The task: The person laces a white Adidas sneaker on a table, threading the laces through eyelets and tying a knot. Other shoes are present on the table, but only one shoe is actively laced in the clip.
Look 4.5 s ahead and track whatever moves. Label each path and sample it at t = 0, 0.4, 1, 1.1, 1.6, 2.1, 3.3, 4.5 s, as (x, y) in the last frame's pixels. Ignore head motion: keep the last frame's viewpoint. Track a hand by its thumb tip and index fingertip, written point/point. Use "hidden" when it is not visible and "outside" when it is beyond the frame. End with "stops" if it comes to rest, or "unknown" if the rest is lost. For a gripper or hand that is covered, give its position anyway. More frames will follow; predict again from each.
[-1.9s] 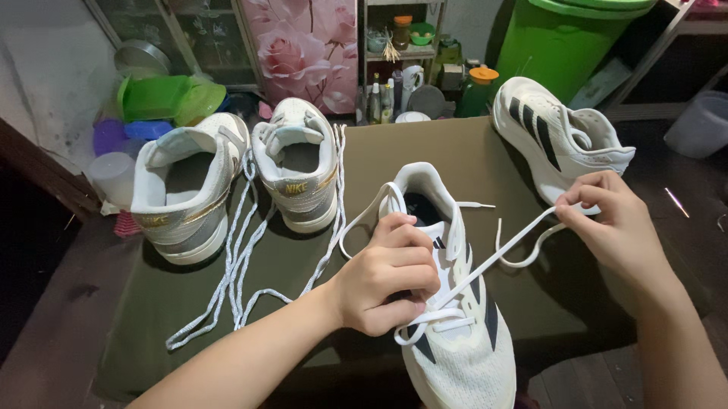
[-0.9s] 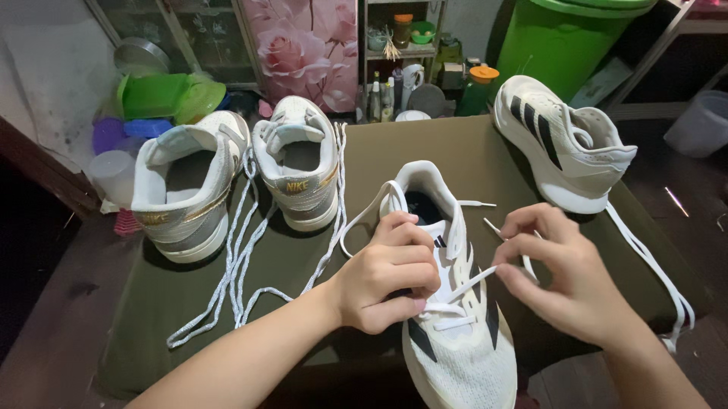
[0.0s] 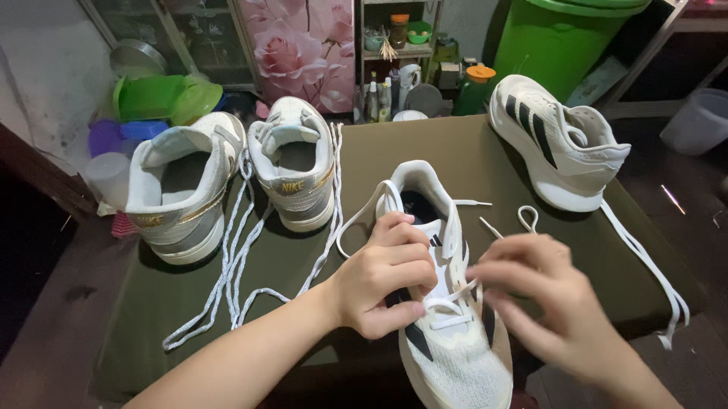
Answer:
flat white shoelace: (458, 291) (438, 306) (439, 307) (440, 308) (459, 296) (447, 304) (443, 305) (438, 313)
left hand: (413, 314)/(420, 293) (413, 316)/(426, 293) (422, 318)/(425, 298) (426, 320)/(423, 303) (429, 319)/(431, 304) (427, 317)/(435, 300) (428, 319)/(429, 307) (419, 309)/(412, 307)
right hand: (492, 299)/(475, 271) (450, 316)/(441, 308) (452, 322)/(452, 307) (452, 322)/(451, 307) (480, 317)/(472, 299) (461, 318)/(456, 303) (457, 317)/(445, 306) (449, 330)/(442, 317)

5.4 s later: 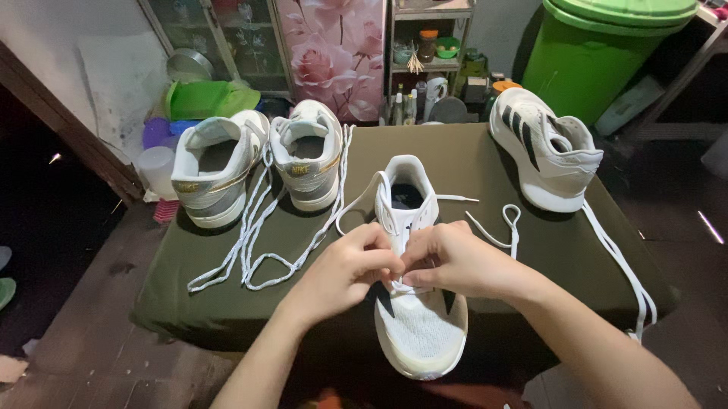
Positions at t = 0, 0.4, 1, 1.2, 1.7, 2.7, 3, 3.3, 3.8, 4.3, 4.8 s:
flat white shoelace: (402, 278) (402, 276) (407, 280) (405, 279) (416, 260) (417, 196) (410, 191) (409, 177) (408, 196) (402, 196) (401, 189)
left hand: (381, 281)/(397, 273) (385, 283)/(396, 274) (395, 296)/(401, 272) (395, 296)/(401, 268) (404, 308)/(394, 248) (427, 184)/(434, 195) (423, 120)/(424, 145) (408, 43)/(418, 66) (403, 93)/(390, 109) (362, 182)/(370, 156) (379, 113)/(374, 113)
right hand: (411, 284)/(400, 270) (406, 283)/(408, 272) (419, 286)/(414, 275) (415, 290)/(409, 273) (432, 249)/(416, 236) (427, 116)/(415, 99) (435, 206)/(441, 173) (430, 227)/(419, 204) (435, 230)/(420, 202) stops

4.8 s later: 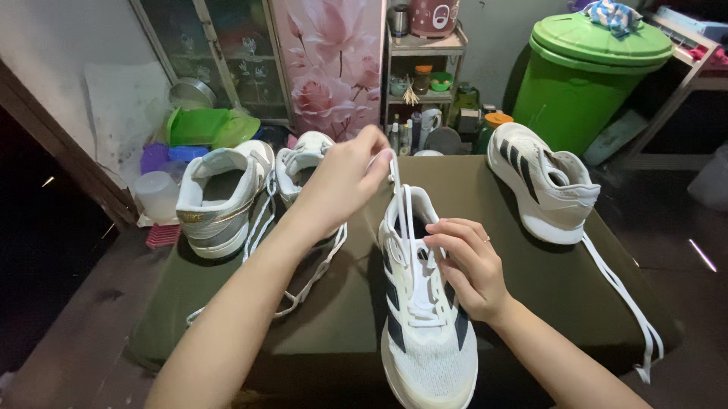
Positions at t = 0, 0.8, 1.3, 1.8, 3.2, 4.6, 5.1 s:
flat white shoelace: (407, 227) (419, 204) (397, 184) (426, 191) (415, 219) (432, 222) (473, 214)
left hand: (387, 154)/(381, 154) (418, 111)/(383, 99) (431, 33)/(380, 27) (473, 57)/(422, 61) (404, 206)/(396, 207) (394, 220)/(393, 191) (392, 220)/(404, 212)
right hand: (447, 265)/(431, 241) (445, 265)/(432, 241) (444, 264)/(430, 242) (405, 256)/(400, 210) (413, 224)/(417, 204) (443, 215)/(451, 205) (511, 183)/(525, 166)

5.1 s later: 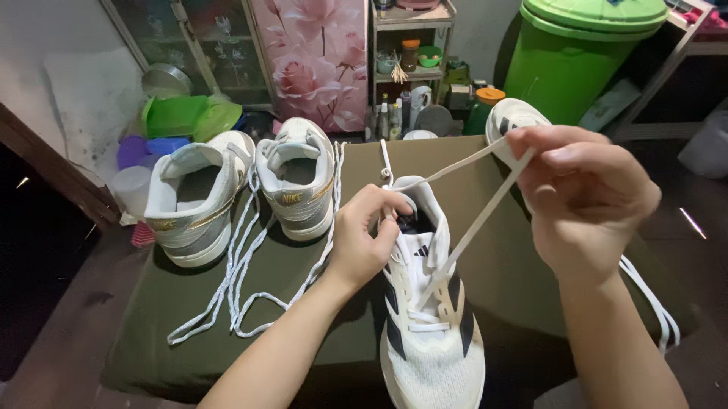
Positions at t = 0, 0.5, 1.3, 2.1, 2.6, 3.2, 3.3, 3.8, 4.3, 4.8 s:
flat white shoelace: (483, 214) (486, 253) (456, 364) (435, 385) outside (407, 366) (407, 364) (423, 323) (486, 325) (502, 334)
left hand: (390, 218)/(403, 209) (484, 279)/(491, 276) outside/(353, 360) outside outside outside outside (450, 277)/(424, 264) (446, 303)/(439, 287) (445, 311)/(443, 278)
right hand: (526, 176)/(546, 158) (503, 226)/(507, 219) (510, 334)/(516, 334) (434, 407)/(429, 394) (535, 303)/(527, 290) (507, 384)/(508, 395) (512, 380)/(516, 391) (478, 303)/(487, 299) (473, 309)/(485, 304) (482, 313)/(494, 309)

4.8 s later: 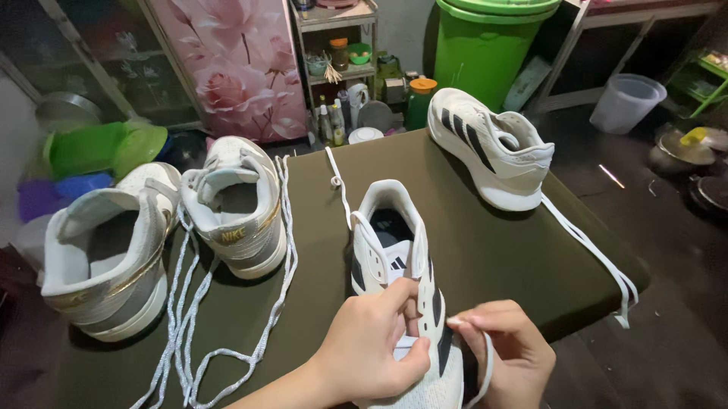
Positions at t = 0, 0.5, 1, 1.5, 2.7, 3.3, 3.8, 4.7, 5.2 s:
flat white shoelace: (486, 347) (480, 355) (474, 357) (472, 359) (457, 358) (452, 357) (459, 350) (433, 330) (410, 319)
left hand: (426, 343)/(416, 305) (416, 341)/(417, 311) (413, 339)/(416, 314) (414, 340)/(417, 314) (412, 339)/(416, 313) (413, 337)/(421, 314) (412, 333)/(424, 302) (407, 311)/(408, 298) (354, 269)/(353, 269)
right hand: (461, 327)/(473, 322) (464, 341)/(469, 330) (457, 344)/(467, 340) (453, 344)/(465, 341) (437, 354)/(450, 346) (430, 343)/(444, 345) (438, 340)/(441, 336) (452, 331)/(448, 327) (446, 340)/(440, 335)

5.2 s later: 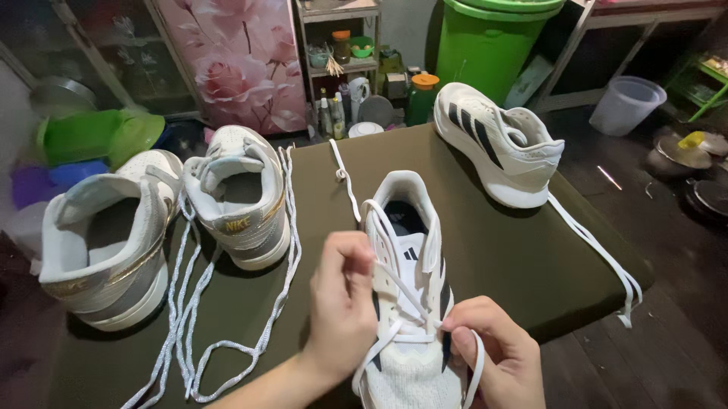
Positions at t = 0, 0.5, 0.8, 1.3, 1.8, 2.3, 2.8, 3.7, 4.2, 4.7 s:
white Adidas sneaker with black stripes: (412, 298) (408, 310) stops
flat white shoelace: (421, 310) (414, 305) (406, 308) (399, 325) (401, 308) (398, 309) (399, 300) (401, 330) (400, 315) (403, 310)
left hand: (366, 258)/(365, 257) (354, 238)/(356, 235) (357, 239)/(357, 233) (356, 236)/(353, 232) (316, 208)/(308, 208) (326, 217)/(315, 213) (389, 307)/(377, 287) (407, 287)/(390, 279) (379, 249)/(366, 242) (343, 207)/(319, 208)
right hand: (455, 332)/(449, 327) outside outside (417, 386)/(424, 351) (420, 390)/(419, 339) (414, 322)/(413, 300) (414, 311)/(411, 292) (447, 345)/(441, 326) (458, 378)/(437, 339) (463, 376)/(439, 338)

